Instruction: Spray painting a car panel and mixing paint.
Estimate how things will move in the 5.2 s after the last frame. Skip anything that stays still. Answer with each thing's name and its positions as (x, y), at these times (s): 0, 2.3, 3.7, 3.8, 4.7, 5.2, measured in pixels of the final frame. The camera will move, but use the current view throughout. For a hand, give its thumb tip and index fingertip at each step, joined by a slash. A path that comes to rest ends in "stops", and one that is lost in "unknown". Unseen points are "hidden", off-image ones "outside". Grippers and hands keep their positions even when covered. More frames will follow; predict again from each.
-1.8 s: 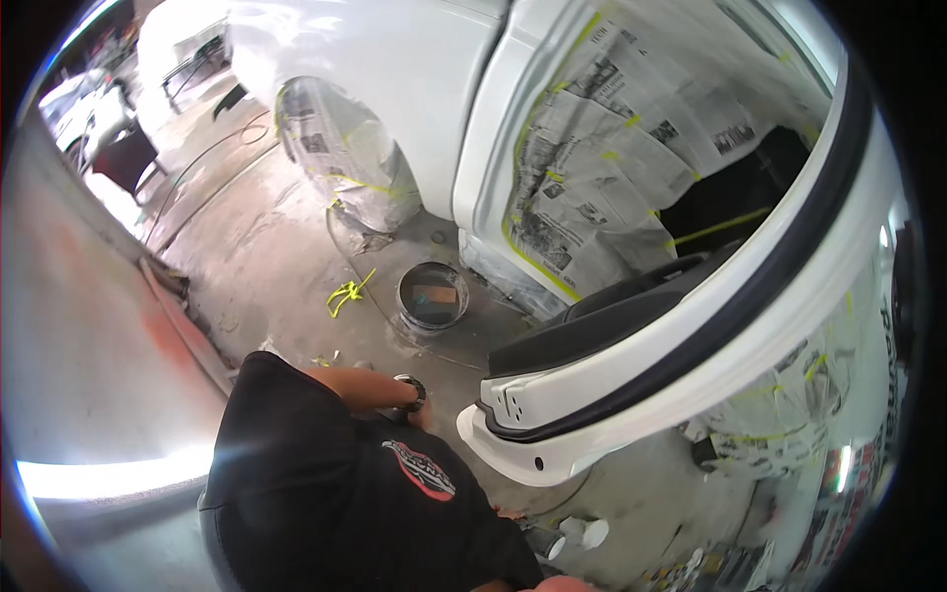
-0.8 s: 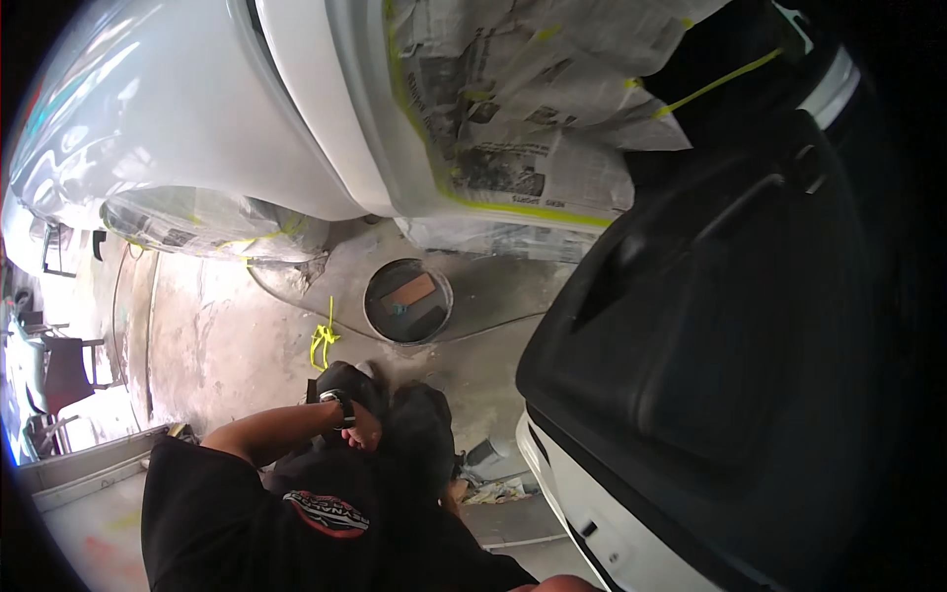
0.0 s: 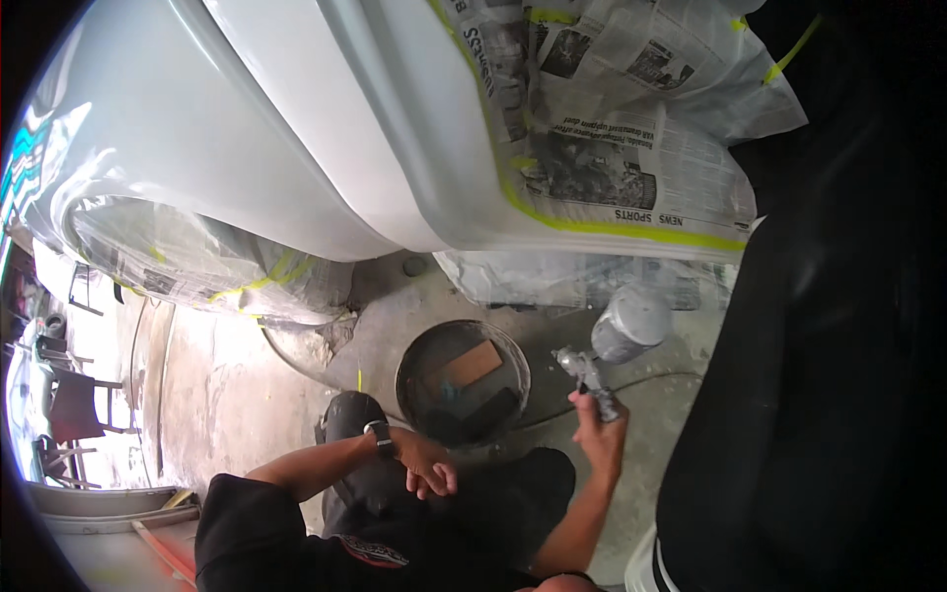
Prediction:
metal spray gun with paint cup: (595, 367) (613, 298) (612, 295) (611, 294) (592, 283) (605, 279)
round spray gun cup lid: (642, 314) (764, 244) (747, 223) (748, 223) (695, 177) (719, 191)
black air hose: (644, 380) (576, 421) (587, 421) (590, 418) (573, 419) (581, 416)
left hand: (442, 494)/(446, 492) (400, 429)/(357, 392) (580, 384)/(587, 376) (580, 380)/(583, 374) (590, 375)/(595, 366) (415, 414)/(406, 386)
right hand: (580, 392)/(580, 395) (612, 370)/(600, 317) (607, 342)/(584, 310) (605, 340)/(583, 309) (583, 324)/(575, 300) (588, 316)/(585, 298)

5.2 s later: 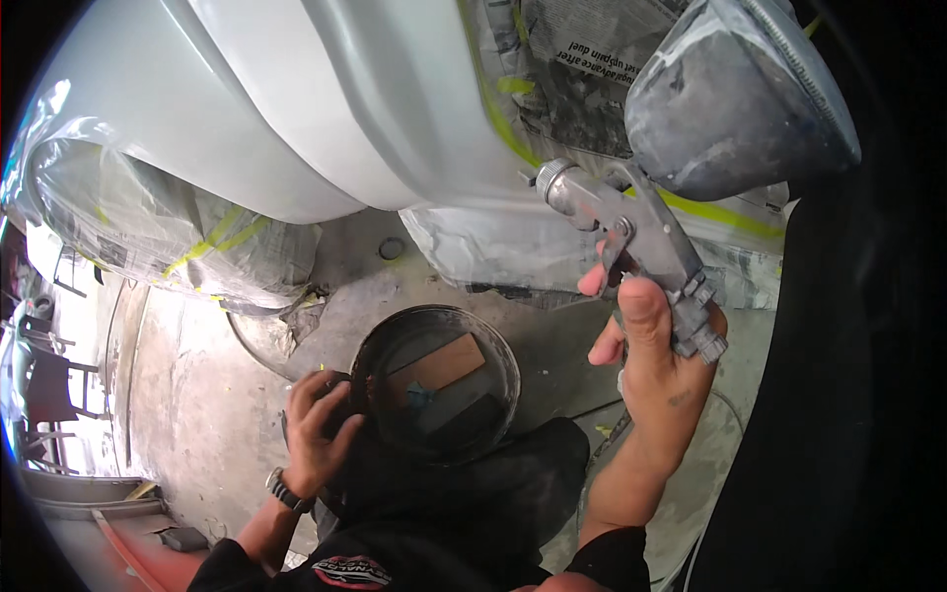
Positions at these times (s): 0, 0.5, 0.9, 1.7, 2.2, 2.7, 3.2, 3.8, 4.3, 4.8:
metal spray gun with paint cup: (647, 219) (619, 213) (618, 214) (749, 129) (774, 74) (763, 44) (752, 35) (761, 40) (720, 60) (699, 109)
round spray gun cup lid: (806, 71) (763, 49) (729, 44) hidden hidden hidden hidden hidden hidden hidden
black air hose: (604, 451) (597, 439) (607, 440) (661, 438) (711, 425) (722, 417) (695, 414) (689, 413) (672, 399) (636, 396)
left hand: (368, 422)/(356, 385) (352, 425)/(319, 379) stops
right hand: (625, 275)/(610, 256) (609, 269)/(588, 252) (589, 271)/(601, 250) (757, 257)/(715, 204) (780, 211)/(719, 143) (802, 167)/(709, 113) (843, 182)/(709, 97) (831, 169)/(713, 98) (779, 200)/(680, 121) (722, 259)/(665, 159)

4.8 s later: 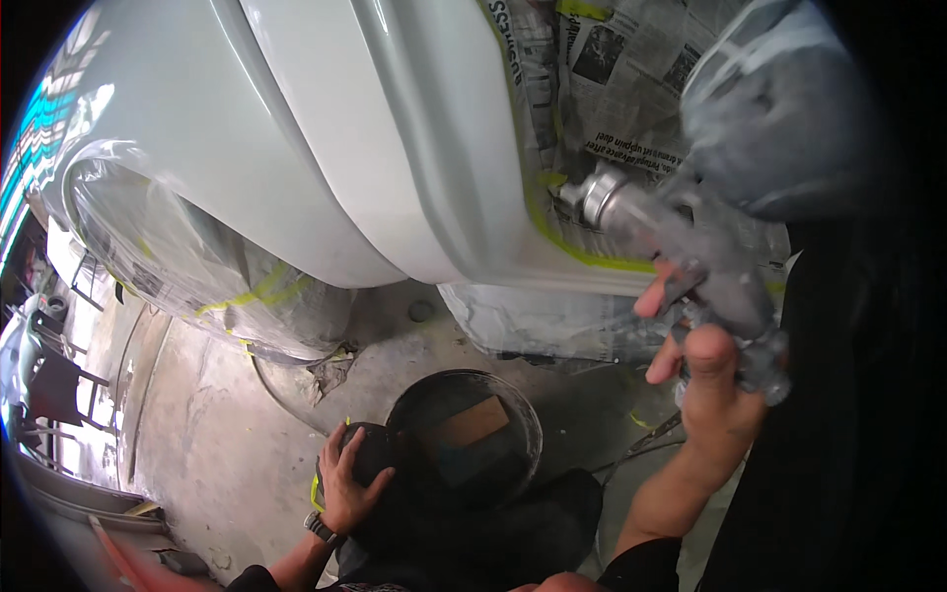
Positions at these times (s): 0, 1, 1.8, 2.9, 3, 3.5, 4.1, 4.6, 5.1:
metal spray gun with paint cup: (698, 237) (664, 238) (724, 192) (689, 274) (653, 307) (655, 287) (700, 228) (747, 219) (746, 246)
round spray gun cup lid: hidden (775, 38) hidden (856, 142) (763, 167) (752, 127) hidden hidden hidden
black air hose: (644, 444) (667, 475) (680, 460) (640, 448) (632, 455) (640, 464) (660, 475) (644, 459) (635, 454)
right hand: (699, 355)/(672, 267) (693, 332)/(674, 280) (743, 297)/(686, 234) (688, 376)/(681, 305) (656, 388)/(664, 326) (645, 368)/(663, 313) (708, 330)/(693, 269) (767, 354)/(721, 247) (751, 381)/(708, 282)

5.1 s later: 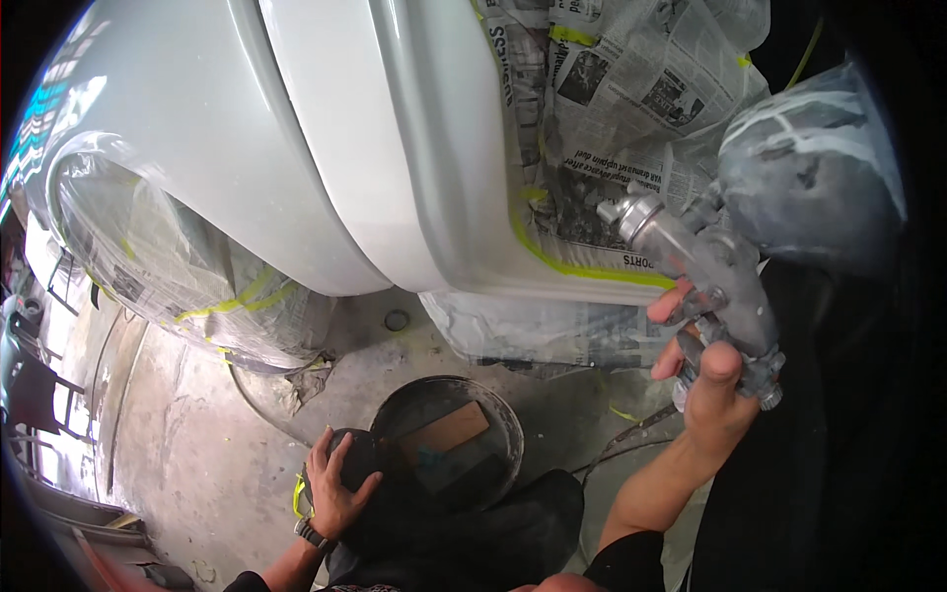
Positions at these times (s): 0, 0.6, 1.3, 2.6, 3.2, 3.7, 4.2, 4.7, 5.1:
metal spray gun with paint cup: (716, 255) (774, 234) (477, 529) hidden hidden hidden hidden hidden hidden
black air hose: (624, 437) (644, 418) (638, 415) hidden hidden hidden hidden hidden hidden
left hand: (376, 478)/(348, 436) (377, 479)/(349, 436) (373, 523)/(360, 490) (209, 526)/(216, 520) (202, 458)/(207, 456) (302, 438)/(310, 434) outside outside outside
right hand: (723, 365)/(682, 286) (731, 323)/(710, 301) (427, 537)/(449, 514) unknown

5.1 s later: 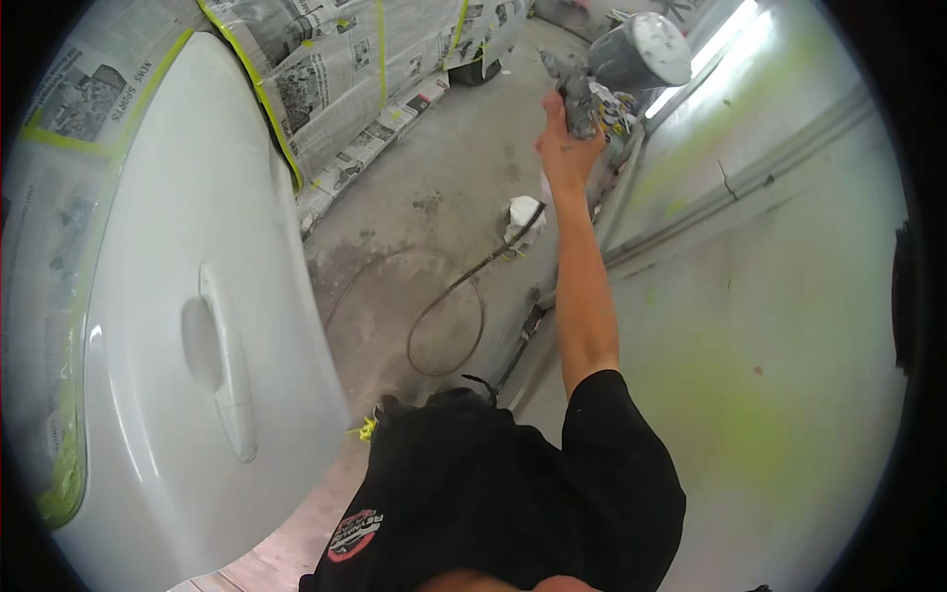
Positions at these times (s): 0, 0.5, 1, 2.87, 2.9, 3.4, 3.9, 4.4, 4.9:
metal spray gun with paint cup: (587, 83) outside outside (612, 10) (614, 14) (612, 24) (594, 41) (582, 66) (572, 93)
round spray gun cup lid: (661, 49) outside hidden outside outside (624, 24) (608, 38) (609, 57) (597, 84)
black air hose: (451, 287) (482, 102) (545, 18) (598, 35) (599, 34) (590, 26) (594, 56) (579, 70) (574, 99)
left hand: (369, 450)/(368, 456) (395, 348)/(398, 359) (471, 88)/(468, 97) outside outside (612, 11)/(621, 13) (608, 33)/(621, 38) (603, 52)/(615, 63) (592, 79)/(601, 87)
right hand: (548, 92)/(546, 98) outside outside (598, 9)/(603, 16) (599, 9)/(603, 16) (597, 22)/(600, 25) (589, 34)/(593, 40) (575, 58)/(582, 66) (566, 83)/(571, 92)

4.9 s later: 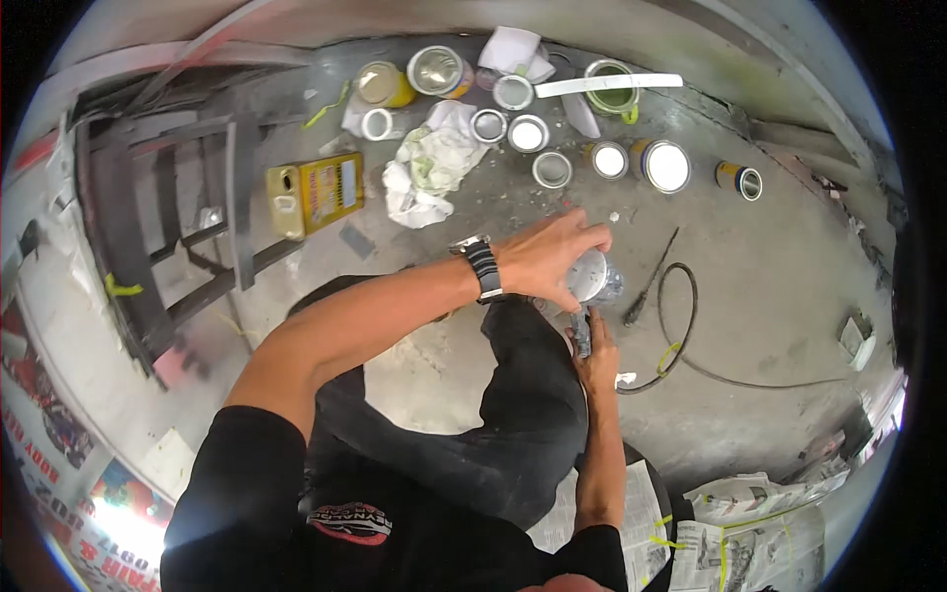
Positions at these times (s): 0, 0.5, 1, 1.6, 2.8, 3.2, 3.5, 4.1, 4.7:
metal spray gun with paint cup: (595, 299) (576, 263) (569, 255) (578, 249) (602, 210) (600, 217) (610, 208) (587, 219) (598, 209)
round spray gun cup lid: (586, 274) (577, 242) (559, 247) (428, 92) (388, 63) (384, 66) (379, 68) (371, 103) (371, 103)
black air hose: (690, 326) (676, 318) (672, 315) (681, 322) (700, 330) (658, 305) (659, 310) (660, 313) (666, 318)
left hand: (572, 302)/(597, 249) (569, 257)/(595, 212) (556, 255)/(577, 208) (447, 109)/(423, 64) (407, 66)/(375, 45) (399, 71)/(379, 50) (398, 62)/(368, 44) (554, 188)/(567, 184) (420, 114)/(455, 98)
right hand: (568, 332)/(592, 304) (557, 284)/(582, 259) (547, 268)/(570, 245) (564, 277)/(582, 253) (599, 256)/(617, 239) (580, 249)/(572, 246) (608, 252)/(578, 222) (565, 260)/(557, 227) (597, 255)/(575, 228)

